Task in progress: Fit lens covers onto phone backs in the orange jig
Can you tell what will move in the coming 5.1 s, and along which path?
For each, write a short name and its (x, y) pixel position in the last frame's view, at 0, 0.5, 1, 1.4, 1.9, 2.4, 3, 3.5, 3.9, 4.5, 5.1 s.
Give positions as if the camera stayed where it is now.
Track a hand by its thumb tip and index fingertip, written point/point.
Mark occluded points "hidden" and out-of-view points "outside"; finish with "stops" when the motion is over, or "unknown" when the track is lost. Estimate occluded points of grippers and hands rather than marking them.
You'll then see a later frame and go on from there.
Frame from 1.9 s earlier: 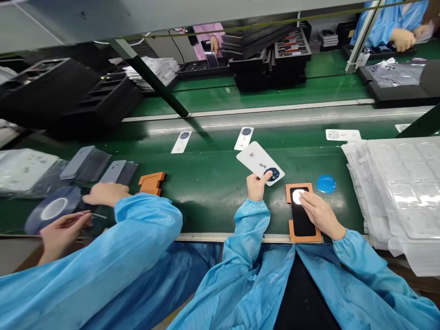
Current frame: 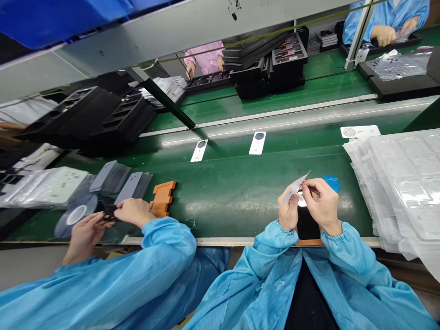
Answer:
white phone back: (295, 186) (294, 187) (299, 192) (288, 183) (310, 214) (310, 217) (310, 222) (306, 218) (298, 199) (320, 173) (338, 156)
round lens cover: (302, 199) (302, 199) (302, 199) (302, 199) hidden hidden hidden hidden hidden (309, 182) (316, 166)
blue protective film: hidden (305, 180) (304, 178) (308, 179) (328, 185) stops
left hand: (296, 194)/(303, 183) (299, 193)/(304, 183) (302, 199)/(304, 184) (284, 184)/(292, 179) (300, 211)/(309, 200) (298, 210)/(306, 201) (296, 214)/(302, 200) (296, 223)/(301, 206) (292, 214)/(297, 206) (314, 193)/(309, 193) (324, 174)/(311, 178)
right hand: (305, 186)/(303, 188) (306, 184)/(304, 187) (307, 185)/(304, 187) (318, 182)/(317, 184) (325, 202)/(318, 195) (318, 209)/(307, 202) (314, 208)/(303, 197) (316, 220)/(305, 204) (305, 209)/(301, 202) (332, 191)/(326, 193) (331, 170)/(329, 164)

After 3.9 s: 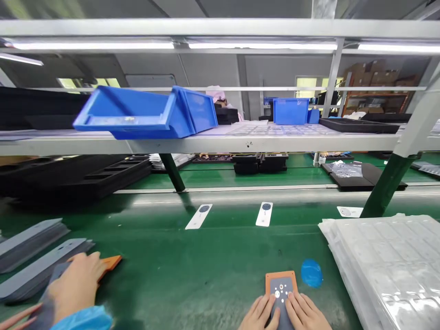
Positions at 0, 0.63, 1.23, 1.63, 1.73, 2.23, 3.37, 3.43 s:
white phone back: (282, 303) (304, 253) (319, 235) (316, 238) (306, 240) (314, 206) stops
round lens cover: hidden (294, 267) (299, 246) (298, 250) (293, 251) (305, 210) stops
clear plastic tray: (392, 270) (392, 270) (392, 270) (392, 270) (392, 270) (392, 270) (421, 270) (424, 272)
left hand: outside/(279, 313) (294, 282)/(290, 284) (299, 254)/(289, 260) (292, 252)/(284, 258) (287, 252)/(282, 256) (287, 302)/(283, 273) (398, 325)/(383, 329) (402, 328)/outside
right hand: (288, 317)/(283, 303) (311, 278)/(308, 283) (305, 250)/(304, 244) (295, 252)/(297, 245) (290, 251)/(291, 244) (288, 264)/(292, 259) outside outside

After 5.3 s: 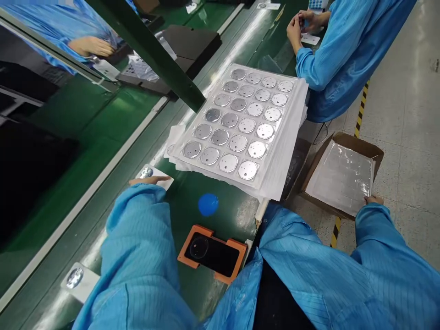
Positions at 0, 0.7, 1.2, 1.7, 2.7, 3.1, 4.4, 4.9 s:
white phone back: hidden (150, 173) (136, 202) (220, 253) (223, 224) (221, 222) (244, 200) (216, 218)
round lens cover: (248, 170) (248, 170) (248, 170) (238, 178) (195, 251) (185, 261) hidden (183, 263)
blue protective film: hidden (150, 165) (142, 190) (193, 282) (166, 287) (161, 296) hidden (208, 203)

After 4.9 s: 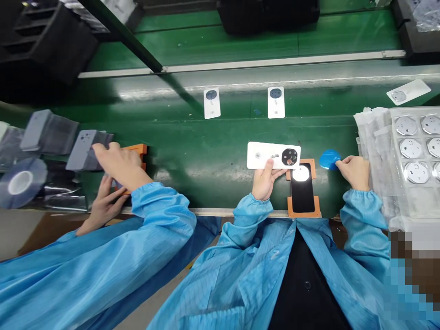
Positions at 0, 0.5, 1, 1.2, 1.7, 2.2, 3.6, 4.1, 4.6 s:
white phone back: (274, 156) (305, 185) (305, 184) (304, 184) (301, 184) (302, 188) (336, 82) stops
white phone back: (276, 102) (276, 102) (276, 102) (276, 102) (276, 102) (276, 102) (276, 102) (301, 96) (288, 155)
round lens cover: (398, 95) (398, 95) (398, 95) (398, 95) hidden hidden (331, 86) (335, 87) (346, 89)
blue protective film: hidden hidden hidden hidden hidden (293, 92) (293, 92) (308, 90) hidden
left hand: (273, 157)/(277, 152) (296, 187)/(305, 179) (294, 184)/(301, 177) (293, 183)/(299, 177) (294, 189)/(299, 180) (291, 198)/(300, 183) (286, 145)/(281, 145) (279, 144)/(279, 148) (285, 156)/(290, 153)
right hand: (340, 163)/(341, 167) (317, 189)/(305, 179) (316, 185)/(305, 176) (313, 184)/(302, 174) (311, 189)/(300, 173) (315, 196)/(303, 180) (323, 99)/(325, 104) (299, 114)/(320, 95) (305, 151)/(301, 147)

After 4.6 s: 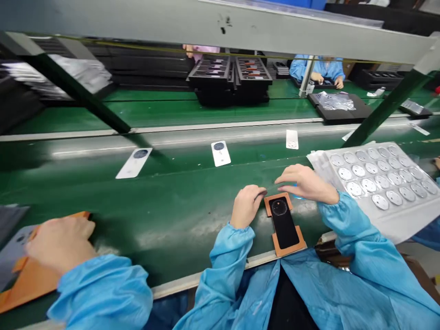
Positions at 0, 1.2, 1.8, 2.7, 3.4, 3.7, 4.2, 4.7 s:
white phone back: (269, 191) (232, 201) (238, 199) (268, 203) (262, 199) (286, 217) (287, 219) (286, 223)
round lens cover: hidden (285, 206) (280, 207) (291, 146) stops
blue protective film: hidden (248, 213) (253, 207) (277, 191) (300, 191) stops
left hand: (265, 194)/(268, 190) (244, 204)/(243, 204) (248, 200)/(250, 202) (271, 204)/(273, 196) (263, 202)/(265, 195) (279, 221)/(285, 211) (276, 219)/(279, 212) (278, 234)/(281, 216)
right hand: (280, 187)/(276, 184) (285, 214)/(276, 211) (283, 215)/(276, 214) (278, 199)/(275, 199) (311, 191)/(315, 196) (299, 214)/(288, 208) (294, 215)/(282, 208) (296, 229)/(284, 211)

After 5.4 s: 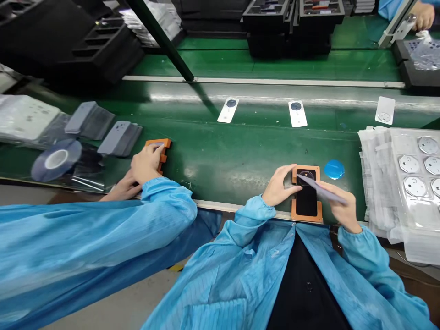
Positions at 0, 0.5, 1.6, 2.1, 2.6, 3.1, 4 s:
white phone back: (322, 190) (335, 187) (358, 115) stops
white phone back: (298, 114) (298, 114) (306, 111) (317, 113) (306, 141) (290, 178) (250, 165)
left hand: (302, 188)/(299, 167) (318, 189)/(317, 191) (288, 167)/(289, 169) (288, 166)/(285, 166) (292, 163)/(289, 163) (292, 170)/(293, 165) (263, 167)/(259, 160)
right hand: (325, 193)/(317, 184) (335, 186)/(326, 184) (298, 122)/(314, 112) (311, 113)/(318, 113) unknown

